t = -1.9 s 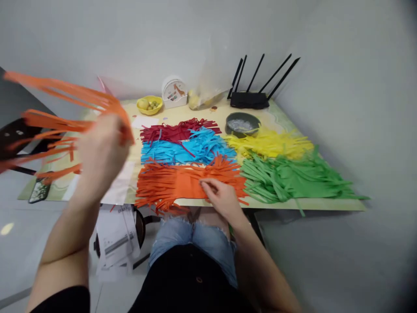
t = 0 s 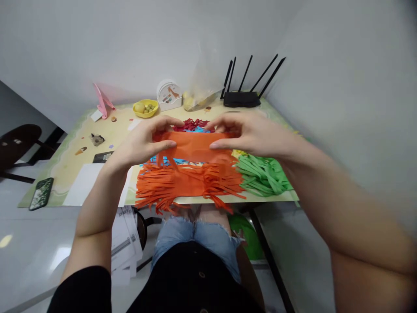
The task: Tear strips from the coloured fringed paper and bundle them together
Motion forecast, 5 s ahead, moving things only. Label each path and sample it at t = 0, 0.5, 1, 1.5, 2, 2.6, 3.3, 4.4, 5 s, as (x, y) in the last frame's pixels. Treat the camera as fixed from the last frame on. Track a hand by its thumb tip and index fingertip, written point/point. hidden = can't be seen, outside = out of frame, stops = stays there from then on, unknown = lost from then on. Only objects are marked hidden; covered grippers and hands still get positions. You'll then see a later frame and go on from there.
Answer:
orange fringed paper sheet: (193, 146) (194, 144) (195, 144) (192, 148) (195, 150) (195, 151) (195, 151) (198, 157) (196, 167)
left hand: (177, 145)/(182, 130) (179, 144)/(164, 144) (170, 149)/(174, 153) (181, 156)/(188, 138) (176, 160)/(181, 155) (188, 155)/(175, 158) (175, 155)/(180, 156) (181, 160)/(184, 161) (191, 169)/(195, 166)
right hand: (210, 145)/(210, 138) (212, 139)/(227, 146) (224, 143)/(219, 149) (218, 143)/(218, 152) (217, 154)/(217, 162) (206, 154)/(206, 158) (217, 154)/(211, 158) (217, 160)/(212, 160) (220, 170)/(204, 176)

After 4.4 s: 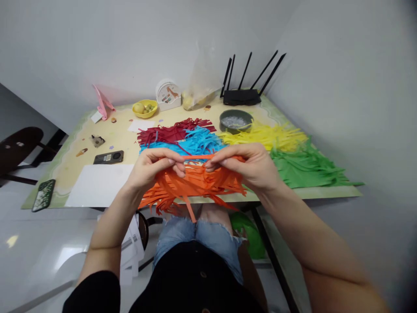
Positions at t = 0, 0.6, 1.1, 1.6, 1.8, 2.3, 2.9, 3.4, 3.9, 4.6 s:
orange fringed paper sheet: (196, 158) (195, 168) (192, 169) (187, 164) (182, 154) (155, 174) (159, 186) (174, 168) (164, 181) (167, 183)
small clear plastic ring: hidden hidden hidden hidden hidden hidden hidden (191, 136) (165, 156) (168, 162)
left hand: (179, 162)/(183, 162) (189, 170)/(194, 167) (185, 168)/(183, 175) (179, 165)/(188, 162) (180, 152)/(187, 147) (146, 153)/(146, 158) (154, 163)/(153, 173) (179, 139)/(180, 143) (165, 159)/(169, 161) (169, 161)/(169, 164)
right hand: (215, 161)/(211, 161) (218, 171)/(203, 177) (212, 173)/(198, 170) (186, 168)/(189, 173) (185, 150)/(181, 150) (229, 101)/(228, 104) (227, 114)/(229, 112) (190, 133)/(189, 134) (163, 155)/(167, 158) (166, 161)/(169, 161)

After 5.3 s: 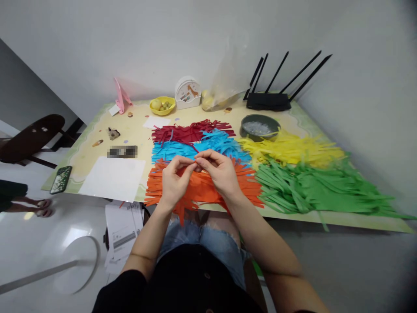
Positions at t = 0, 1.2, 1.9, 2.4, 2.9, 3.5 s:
orange fringed paper sheet: (189, 184) (186, 182) (130, 171) (128, 154) stops
stack of pink fringed paper: hidden hidden (33, 180) (70, 177) (89, 171) hidden
left hand: (195, 164)/(194, 165) (193, 170)/(189, 168) (122, 153)/(124, 151) (105, 169)/(99, 168) (85, 159)/(88, 161) (174, 132)/(173, 133)
right hand: (195, 160)/(196, 160) (189, 164)/(188, 167) (172, 170)/(171, 161) (195, 185)/(195, 177) (190, 182)/(188, 178) (198, 119)/(189, 119)

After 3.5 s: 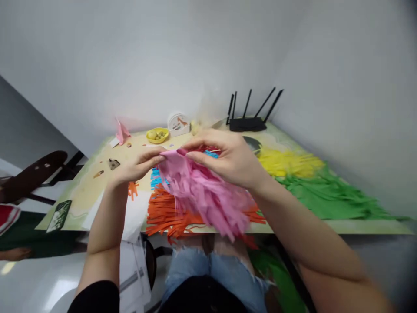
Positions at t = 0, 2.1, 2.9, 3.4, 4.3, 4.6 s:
stack of pink fringed paper: (199, 187) (189, 126) (193, 136) (197, 136) (196, 143) (196, 143)
right hand: (185, 153)/(179, 152) (192, 141)/(192, 137) unknown

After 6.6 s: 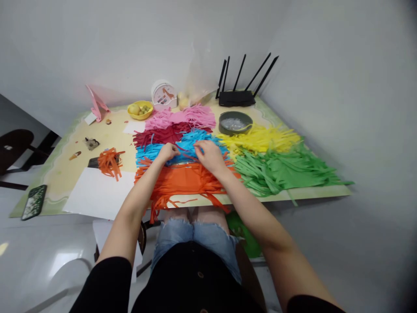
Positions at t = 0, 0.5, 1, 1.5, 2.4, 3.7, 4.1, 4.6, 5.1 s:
blue fringed paper sheet: (182, 150) (169, 139) (87, 75) (175, 148) (191, 154) (193, 147) (199, 148) (199, 152) (201, 156)
left hand: (181, 152)/(177, 153) (157, 132)/(158, 131) (82, 83)/(78, 67) (168, 137)/(174, 133) (163, 165)/(174, 153) (180, 159)/(174, 151) (188, 154)/(178, 155) (187, 156)/(176, 159) (177, 156)/(185, 149)
right hand: (194, 150)/(190, 148) (174, 160)/(176, 153) unknown

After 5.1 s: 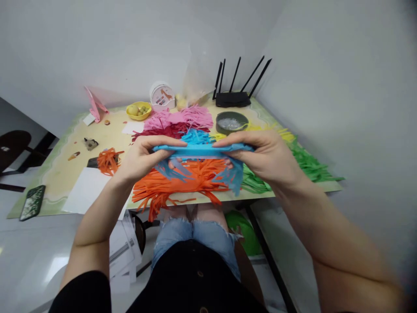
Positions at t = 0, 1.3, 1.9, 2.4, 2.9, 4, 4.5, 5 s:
blue fringed paper sheet: (199, 151) (202, 152) (198, 153) (197, 154) (192, 171) (193, 160) (170, 162) (179, 172)
left hand: (176, 152)/(184, 145) (180, 155)/(187, 151) (181, 160)/(184, 150) (180, 157)/(183, 154) (182, 174)/(185, 175) (189, 158)/(198, 154) (157, 141)/(161, 148) (179, 151)/(176, 157)
right hand: (219, 151)/(214, 150) (220, 154)/(213, 149) (218, 158)/(209, 148) (214, 156)/(209, 153) (213, 172)/(200, 180) (190, 157)/(190, 158) (218, 104)/(217, 107) unknown

